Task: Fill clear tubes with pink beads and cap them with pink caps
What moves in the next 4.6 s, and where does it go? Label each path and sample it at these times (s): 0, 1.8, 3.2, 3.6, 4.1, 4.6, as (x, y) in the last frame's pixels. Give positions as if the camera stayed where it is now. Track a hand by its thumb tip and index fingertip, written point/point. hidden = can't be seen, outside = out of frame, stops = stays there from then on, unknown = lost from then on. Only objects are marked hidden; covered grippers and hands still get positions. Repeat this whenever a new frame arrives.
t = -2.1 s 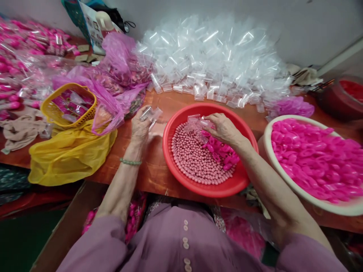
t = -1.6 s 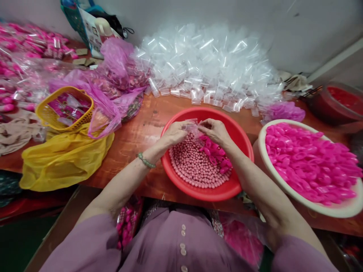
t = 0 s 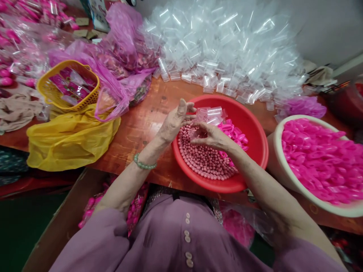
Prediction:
clear plastic tube: (195, 134) (199, 143) (202, 143) (200, 138) (201, 137) (195, 132)
pink cap: hidden hidden (209, 137) (215, 139) (223, 123) (220, 122)
left hand: (184, 99)/(197, 107) (207, 151)/(204, 145) (214, 153)/(213, 146) (213, 145)/(209, 141) (194, 114)/(212, 136) (212, 143)/(204, 131)

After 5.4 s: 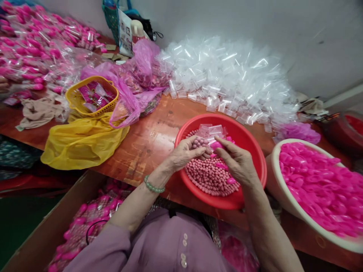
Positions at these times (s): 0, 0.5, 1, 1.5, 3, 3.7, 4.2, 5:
clear plastic tube: (200, 144) (208, 147) (207, 145) (207, 144) (204, 145) (206, 147) (205, 144) (201, 141)
pink cap: (216, 145) (222, 142) (221, 142) (220, 141) (221, 143) (219, 143) (213, 138) (208, 136)
left hand: (212, 151)/(208, 146) (213, 156)/(215, 150) (216, 154)/(215, 149) (216, 154)/(214, 150) (214, 152)/(212, 151) (212, 156)/(210, 155) (215, 156)/(211, 150) (213, 148)/(207, 148)
right hand: (215, 149)/(212, 137) (222, 144)/(222, 137) (222, 145)/(221, 136) (220, 144)/(219, 135) (226, 149)/(220, 142) (222, 150)/(214, 152) (213, 137)/(213, 132) (202, 144)/(210, 130)

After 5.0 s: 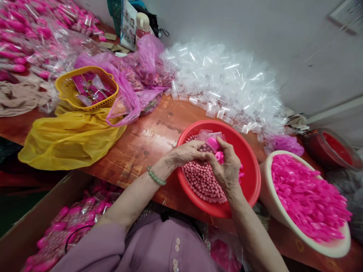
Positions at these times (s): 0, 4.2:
right hand: (206, 151)/(214, 138) (214, 154)/(211, 145)

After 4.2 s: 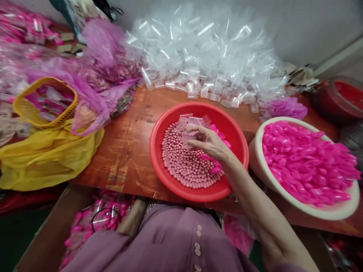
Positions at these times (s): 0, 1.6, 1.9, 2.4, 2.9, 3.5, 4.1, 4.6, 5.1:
clear plastic tube: (189, 136) (176, 143) (177, 143) (182, 144) (183, 146) (179, 140) (175, 138) (174, 138) (179, 141)
pink cap: hidden hidden hidden hidden (202, 136) (202, 137) (193, 127) (184, 143) (190, 133)

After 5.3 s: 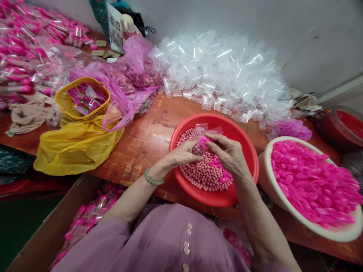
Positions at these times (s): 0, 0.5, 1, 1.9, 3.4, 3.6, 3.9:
clear plastic tube: (198, 149) (197, 149) (198, 148) (197, 148) hidden (97, 205) hidden
pink cap: (205, 142) (213, 146) (203, 141) (199, 140) hidden hidden hidden
right hand: (205, 142)/(202, 134) (213, 153)/(207, 148) (205, 141)/(205, 135) (192, 155)/(198, 134) (198, 147)/(200, 145) (198, 149)/(199, 145) (198, 153)/(199, 147)

